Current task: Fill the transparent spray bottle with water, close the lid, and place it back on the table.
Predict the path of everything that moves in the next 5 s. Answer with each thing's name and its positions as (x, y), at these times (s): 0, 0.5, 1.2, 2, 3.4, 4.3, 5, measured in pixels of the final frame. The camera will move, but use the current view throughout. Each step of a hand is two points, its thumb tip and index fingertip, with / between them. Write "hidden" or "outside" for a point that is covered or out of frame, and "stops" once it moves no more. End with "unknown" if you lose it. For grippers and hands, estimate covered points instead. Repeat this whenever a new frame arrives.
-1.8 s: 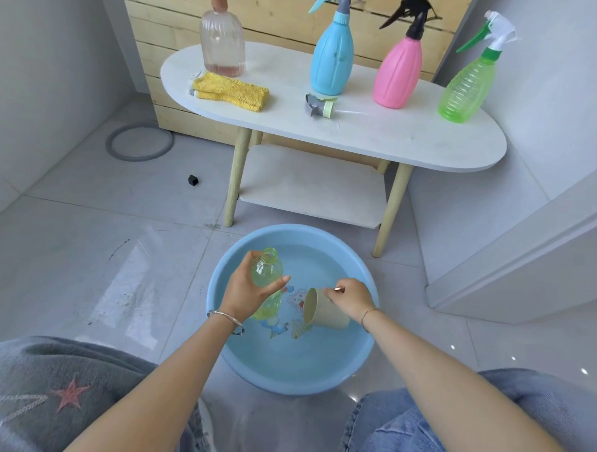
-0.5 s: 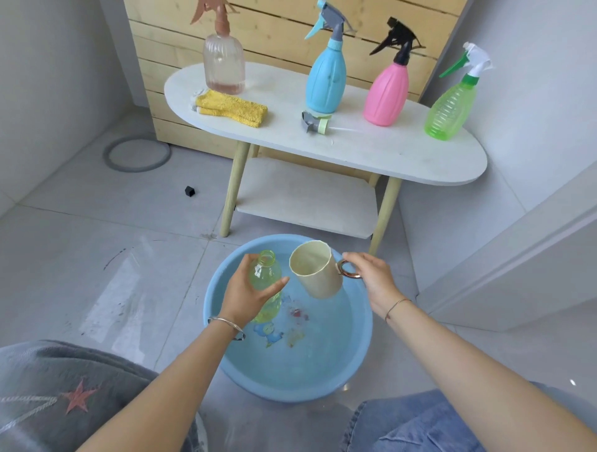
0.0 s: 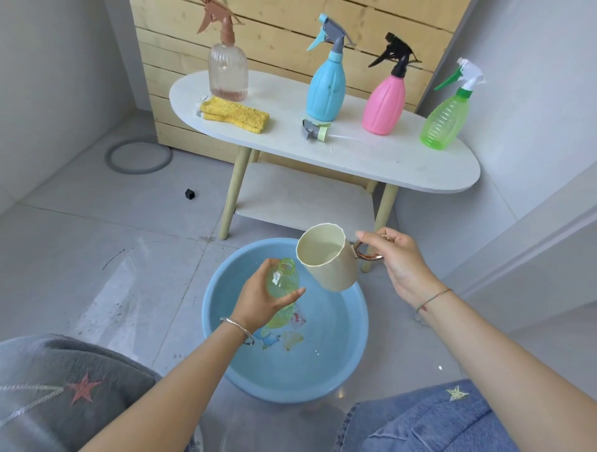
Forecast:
transparent yellow-green bottle: (282, 292) (286, 301) (284, 304) (284, 305) (283, 308) (261, 293) (260, 293)
cream mug with ring handle: (328, 257) (332, 263) (334, 259) (330, 258) (311, 258) (324, 324) (310, 326)
left hand: (304, 290)/(284, 270) (311, 301)/(291, 278) (308, 303)/(287, 282) (306, 305)/(287, 283) (306, 308)/(289, 285) (280, 286)/(256, 267) (278, 284)/(254, 266)
right hand: (355, 233)/(375, 246) (344, 237)/(371, 247) (342, 234)/(368, 242) (337, 237)/(364, 242) (311, 249)/(338, 250) (322, 310)/(337, 313) (315, 312)/(330, 316)

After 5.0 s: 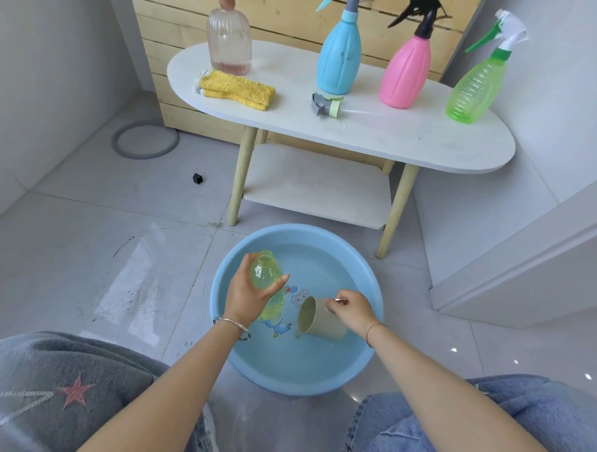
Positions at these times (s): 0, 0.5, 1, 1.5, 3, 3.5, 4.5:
transparent yellow-green bottle: (268, 284) (275, 282) (284, 287) (293, 295) (293, 295) (293, 295) (297, 199)
cream mug with ring handle: (322, 318) (331, 260) (338, 253) (338, 256) (331, 254) (328, 256) (388, 174)
left hand: (287, 275)/(261, 255) (297, 274)/(273, 253) (310, 289)/(286, 264) (319, 298)/(299, 266) (319, 297)/(297, 266) (319, 297)/(297, 265) (332, 180)/(292, 160)
right hand: (327, 303)/(342, 308) (350, 241)/(375, 250) (360, 223)/(390, 238) (350, 227)/(382, 240) (337, 230)/(367, 239) (334, 230)/(364, 241) (440, 164)/(465, 190)

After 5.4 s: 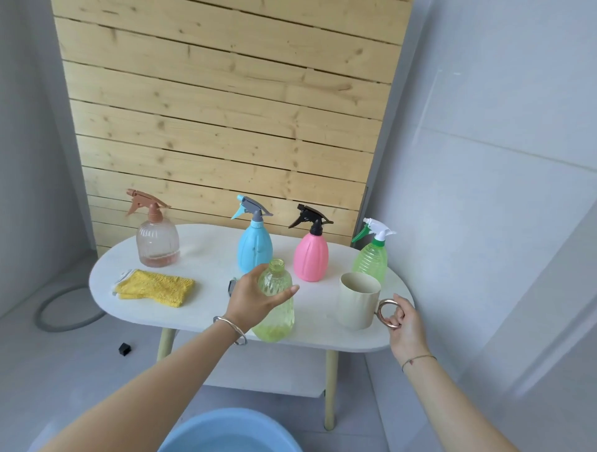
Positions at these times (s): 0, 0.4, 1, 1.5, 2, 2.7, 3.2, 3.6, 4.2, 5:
transparent yellow-green bottle: (275, 303) (280, 302) (278, 302) (212, 286) (205, 289) (257, 292) (257, 292) (258, 292) (257, 294) (251, 292)
cream mug with ring handle: (358, 300) (358, 304) (346, 298) stops
grey and pale green spray head: (232, 286) (232, 286) (232, 286) (232, 286) (247, 276) (281, 135) (263, 149) (273, 221) (263, 233) (268, 235)
left hand: (299, 286)/(273, 274) (303, 288)/(277, 267) (298, 290)/(275, 271) (238, 272)/(215, 257) (226, 277)/(206, 260) (278, 281)/(259, 259) (278, 281)/(260, 262) (278, 281)/(260, 262) (278, 282)/(260, 264) (271, 222)/(278, 228)
right hand: (390, 298)/(406, 314) (387, 306)/(402, 322) (377, 287)/(393, 281) (256, 284)/(262, 273) (253, 284)/(252, 273) (281, 158)/(282, 147) (262, 169)/(264, 159) (262, 241)/(264, 230) (258, 259)/(258, 242) (252, 259)/(257, 248)

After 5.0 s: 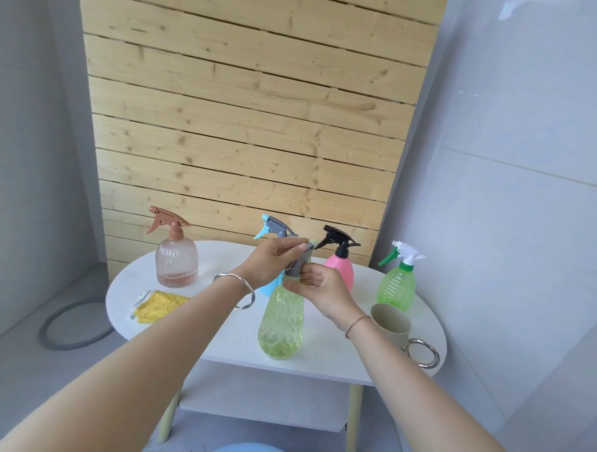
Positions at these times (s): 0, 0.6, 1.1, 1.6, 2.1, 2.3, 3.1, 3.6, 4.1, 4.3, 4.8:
transparent yellow-green bottle: (283, 322) (282, 322) (282, 323) (282, 323) (281, 323) (282, 323) (280, 323) (289, 321) (293, 322) (287, 316) (226, 260)
grey and pale green spray head: (300, 260) (302, 260) (302, 262) (303, 262) (302, 263) (302, 264) (295, 266) (302, 264) (300, 262) (290, 260) (221, 205)
left hand: (304, 247)/(312, 253) (306, 250)/(316, 249) (301, 251)/(312, 249) (301, 251)/(312, 249) (301, 250)/(313, 252) (300, 250)/(312, 255) (285, 327)/(280, 303) (290, 338)/(281, 302) (264, 302)/(277, 305) (248, 295)/(264, 299) (200, 247)/(212, 250)
right hand: (284, 285)/(288, 273) (286, 282)/(286, 272) (281, 280)/(288, 274) (290, 278)/(283, 269) (288, 280)/(285, 268) (285, 281)/(285, 269) (282, 284)/(288, 265) (286, 296)/(303, 277) (280, 314)/(308, 298) (269, 313)/(298, 290) (216, 263)/(241, 241)

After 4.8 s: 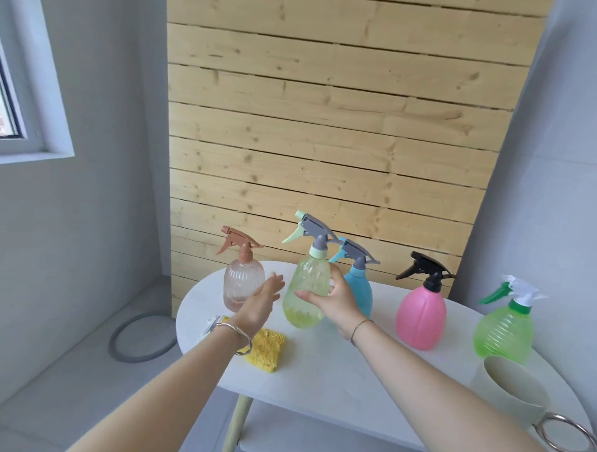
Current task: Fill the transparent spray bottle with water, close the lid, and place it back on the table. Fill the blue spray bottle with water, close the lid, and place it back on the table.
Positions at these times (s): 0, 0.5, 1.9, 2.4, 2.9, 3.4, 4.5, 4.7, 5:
transparent yellow-green bottle: (307, 291) (291, 289) (296, 283) stops
grey and pale green spray head: (314, 229) (292, 234) stops
blue bottle: (358, 294) (358, 294) (362, 307) (430, 348) (574, 400) (581, 411) (471, 339) (436, 332) (381, 377)
grey and blue spray head: (354, 253) (354, 253) (373, 250) (438, 224) (521, 164) (544, 137) (486, 170) (449, 172) (483, 136)
left hand: (273, 272)/(283, 274) (269, 274)/(274, 279) (367, 310)/(336, 275) (440, 370)/(392, 310) (559, 386)/(454, 297) (513, 280)/(483, 302) (446, 269)/(416, 265) (465, 302)/(411, 278) (403, 348)/(376, 328)
right hand: (291, 292)/(314, 266) (278, 288)/(295, 264) (361, 271)/(372, 268) (429, 264)/(413, 261) (521, 226)/(474, 223) (552, 207)/(475, 199) (478, 212)/(454, 216) (444, 216)/(423, 217) (477, 170)/(467, 167)

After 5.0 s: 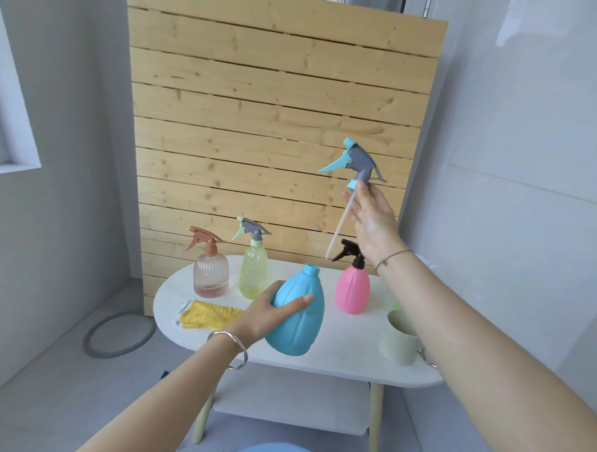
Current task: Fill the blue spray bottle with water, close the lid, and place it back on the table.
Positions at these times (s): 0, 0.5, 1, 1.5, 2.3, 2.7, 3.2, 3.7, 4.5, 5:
cream mug with ring handle: (401, 338) (401, 338) (401, 338) (401, 338) (420, 378) outside outside outside outside outside
blue bottle: (296, 312) (274, 309) (276, 315) (314, 328) (302, 442) outside outside outside outside outside
grey and blue spray head: (358, 161) (313, 293) (311, 321) stops
left hand: (311, 296)/(303, 290) (287, 292)/(275, 289) (283, 302)/(276, 296) (326, 318)/(309, 305) (330, 445)/(304, 402) outside outside outside outside outside
right hand: (355, 183)/(354, 180) (320, 293)/(322, 298) (315, 317)/(318, 328) (425, 315)/(426, 314) (471, 380)/(461, 391) outside outside outside outside outside

